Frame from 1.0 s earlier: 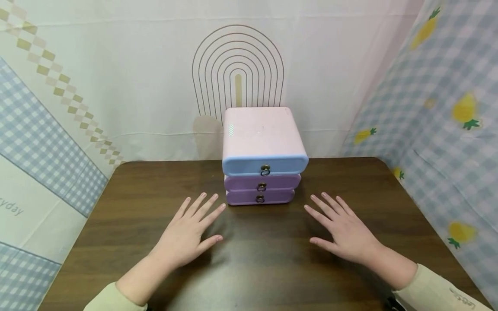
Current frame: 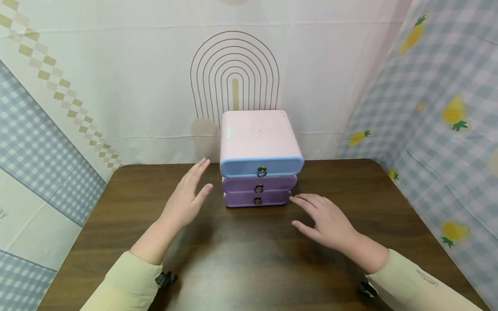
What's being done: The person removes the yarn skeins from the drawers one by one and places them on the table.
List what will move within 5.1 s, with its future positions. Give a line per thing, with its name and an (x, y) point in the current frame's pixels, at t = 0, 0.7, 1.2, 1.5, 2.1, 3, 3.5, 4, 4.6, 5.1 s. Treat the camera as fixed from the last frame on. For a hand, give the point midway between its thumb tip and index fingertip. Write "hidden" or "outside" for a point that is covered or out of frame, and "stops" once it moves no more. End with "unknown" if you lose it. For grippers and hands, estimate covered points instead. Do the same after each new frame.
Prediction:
blue plastic drawer with ring pull: (261, 168) (261, 168) (261, 168) (261, 168) (261, 168) (264, 181) (266, 197) (266, 205) stops
left hand: (213, 172) (218, 145) (225, 142) stops
right hand: (292, 210) (273, 188) (267, 182) (264, 181) (260, 180) (262, 198) (264, 217) (264, 226) (276, 231) (295, 210)

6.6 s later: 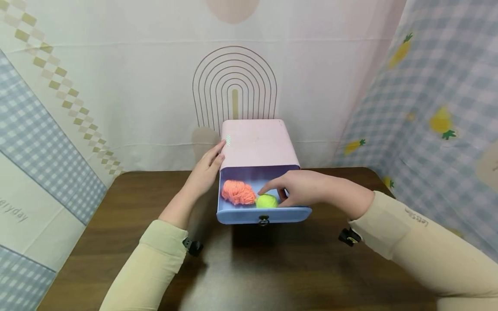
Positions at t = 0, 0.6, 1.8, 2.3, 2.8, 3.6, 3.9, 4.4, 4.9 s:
small lime green yarn ball: (267, 202) (267, 202) (301, 170) (321, 174) (320, 198) (319, 204) stops
right hand: (270, 203) (268, 205) (302, 175) (322, 178) (321, 200) (321, 205) (322, 202) (324, 189) (319, 171)

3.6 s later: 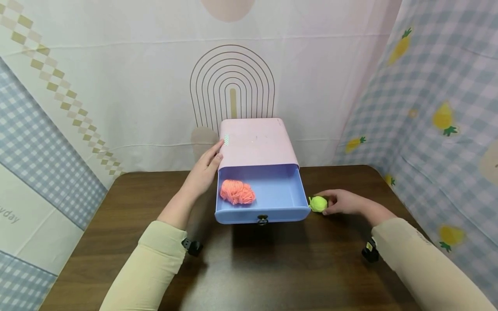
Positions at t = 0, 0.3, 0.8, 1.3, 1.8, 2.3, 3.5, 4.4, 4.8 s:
coral orange yarn skein: (237, 193) (237, 193) (237, 193) (237, 193) (237, 193) (237, 193) (236, 194) (244, 184) (259, 167)
right hand: (321, 204) (322, 201) (324, 188) (318, 170) (283, 174) (258, 186) (240, 193) (251, 188) (267, 170)

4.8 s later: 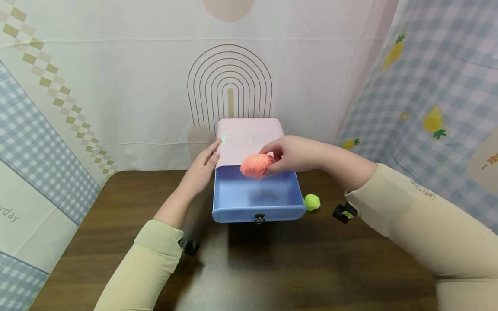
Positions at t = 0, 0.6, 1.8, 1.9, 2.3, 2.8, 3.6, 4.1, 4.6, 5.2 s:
coral orange yarn skein: (257, 166) (310, 156) (335, 205) (335, 205) (332, 201) stops
right hand: (264, 169) (313, 159) (340, 208) (339, 207) (336, 200) (336, 196) (332, 206) (316, 227) (297, 233) (277, 233)

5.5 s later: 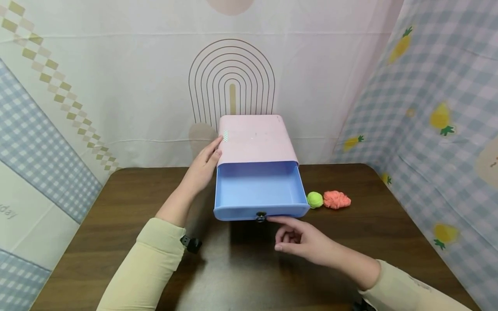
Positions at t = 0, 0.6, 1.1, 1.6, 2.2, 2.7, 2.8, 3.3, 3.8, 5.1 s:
blue plastic drawer with ring pull: (261, 206) (261, 206) (260, 205) (260, 202) (261, 180) (258, 171) stops
right hand: (273, 232) (264, 228) (259, 224) (260, 220) (260, 195) (258, 182) (257, 180) (258, 182) (263, 190) (261, 197)

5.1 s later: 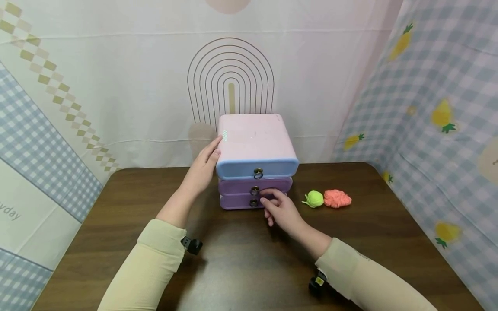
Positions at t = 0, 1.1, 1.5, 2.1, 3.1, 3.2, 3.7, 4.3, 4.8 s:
purple plastic drawer with ring pull: (255, 187) (256, 186) (255, 186) (255, 187) (257, 203) (257, 205) (259, 214) (260, 218) (261, 219)
right hand: (261, 197) (254, 198) (252, 196) (253, 197) (255, 218) (256, 221) (258, 232) (260, 236) (262, 243)

